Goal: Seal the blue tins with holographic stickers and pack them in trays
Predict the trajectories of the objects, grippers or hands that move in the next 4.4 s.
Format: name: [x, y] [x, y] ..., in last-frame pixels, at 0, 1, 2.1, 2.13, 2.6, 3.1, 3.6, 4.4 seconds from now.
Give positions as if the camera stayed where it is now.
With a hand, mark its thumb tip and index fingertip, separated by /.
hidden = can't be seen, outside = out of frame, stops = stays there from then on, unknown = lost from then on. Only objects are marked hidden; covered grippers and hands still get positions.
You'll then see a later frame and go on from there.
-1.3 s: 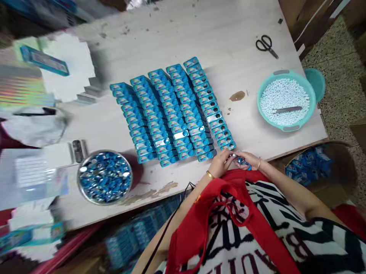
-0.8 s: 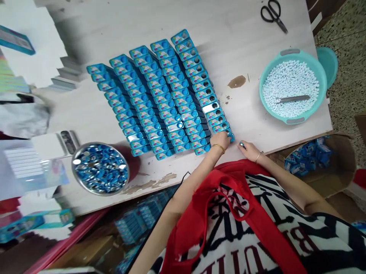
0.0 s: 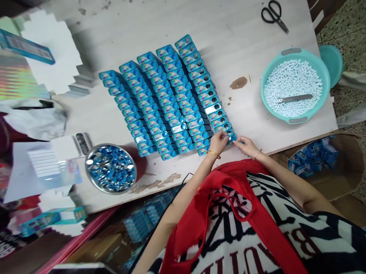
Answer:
first handful of blue metal caps: [240, 140] hidden [239, 134] [239, 134] [237, 132] [235, 130] [233, 127] [227, 119]
left hand: [230, 138]/[228, 138] [238, 139]/[240, 139] [231, 128]/[229, 128] [233, 130]/[232, 129] [219, 120]/[219, 120] [225, 121]/[222, 122] [218, 114]/[216, 115] [224, 116]/[224, 117]

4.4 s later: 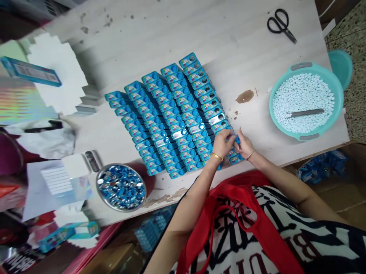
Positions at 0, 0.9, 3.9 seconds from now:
first handful of blue metal caps: [237, 140] [230, 134] hidden
left hand: [232, 135]/[232, 137] [232, 134]/[233, 133] [121, 202]/[125, 201]
right hand: [239, 125]/[235, 141] [233, 119]/[233, 136] [42, 240]/[55, 226]

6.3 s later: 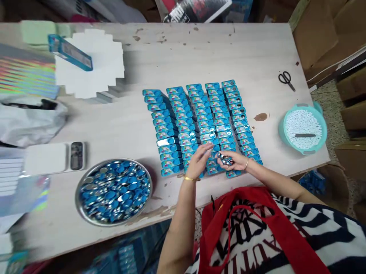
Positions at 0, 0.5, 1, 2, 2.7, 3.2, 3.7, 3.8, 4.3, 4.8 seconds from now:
second handful of blue metal caps: [225, 159] [252, 133] [257, 126] [254, 122] [253, 121] [250, 119] [252, 118] [251, 117] [249, 113] [253, 114]
left hand: [208, 152]/[211, 150] [248, 127]/[247, 128] [237, 116]/[238, 117] [245, 112]/[242, 114] [250, 116]/[251, 115] [234, 107]/[232, 107] [241, 110]/[239, 108] [247, 113]/[246, 111] [234, 102]/[231, 102] [251, 113]/[252, 112]
right hand: [217, 152]/[215, 158] [247, 124]/[245, 132] [255, 117]/[248, 119] [252, 113]/[249, 114] [252, 114]/[250, 112] [250, 111]/[246, 112] [253, 106]/[247, 113] [251, 105]/[246, 113] [249, 106]/[246, 109] [256, 102]/[248, 106]

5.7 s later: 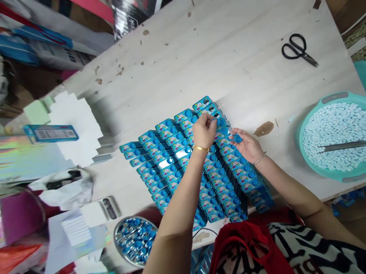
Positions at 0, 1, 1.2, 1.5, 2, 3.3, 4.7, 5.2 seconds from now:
second handful of blue metal caps: [236, 138] [233, 132] [232, 130] [232, 129] [231, 129] hidden hidden hidden
holographic sticker sheet with white strips: [79, 234] [79, 234] [79, 234] [79, 234] [79, 234] [79, 234] [79, 234] [60, 240]
large pale holographic sheet: [71, 241] [71, 241] [71, 241] [71, 241] [71, 241] [71, 241] [71, 241] [66, 237]
left hand: [217, 121]/[218, 122] [228, 126]/[228, 127] [228, 125]/[228, 126] [207, 111]/[206, 111] [212, 110]/[205, 112] [208, 101]/[198, 100] [54, 256]/[42, 264] [40, 262]/[47, 257]
right hand: [236, 130]/[234, 130] [236, 118]/[228, 126] [233, 116]/[227, 123] [231, 118]/[228, 121] [233, 115]/[227, 120] [222, 127]/[222, 126] unknown

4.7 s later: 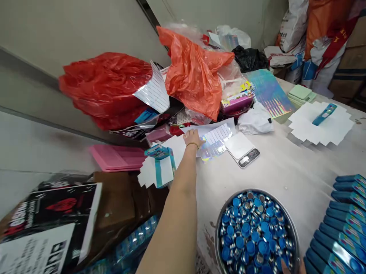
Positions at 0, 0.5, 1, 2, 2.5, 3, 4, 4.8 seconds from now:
holographic sticker sheet with white strips: [216, 142] [216, 137] [209, 126] outside hidden outside outside outside
large pale holographic sheet: [207, 135] [208, 133] [205, 127] [273, 223] [254, 207] stops
left hand: [206, 139]/[199, 133] [203, 133]/[203, 134] [185, 124]/[188, 130] outside unknown

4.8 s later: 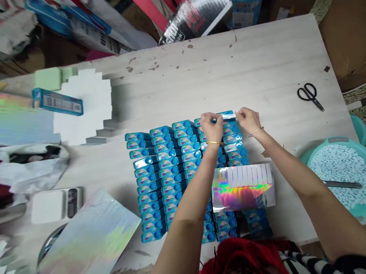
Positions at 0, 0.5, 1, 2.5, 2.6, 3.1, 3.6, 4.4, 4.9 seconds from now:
holographic sticker sheet with white strips: [242, 187] [242, 187] [242, 187] [242, 187] [242, 187] [242, 184] [238, 182] [242, 183] [242, 183]
holographic sticker strip: hidden hidden hidden hidden hidden hidden [223, 178] [231, 131] [232, 122]
left hand: [220, 118]/[218, 120] [220, 116]/[220, 117] [220, 117]/[220, 118] [225, 166]/[224, 159] [225, 168]/[223, 161] [222, 171]/[223, 168] [220, 186]/[221, 186] [223, 132]/[220, 136] [224, 123]/[223, 125]
right hand: [235, 113]/[238, 119] [233, 110]/[236, 115] [231, 111]/[236, 117] [233, 120]/[234, 118] [237, 123]/[238, 120] [228, 167]/[229, 170] [227, 164]/[227, 166] [239, 129]/[242, 136] [238, 119]/[240, 124]

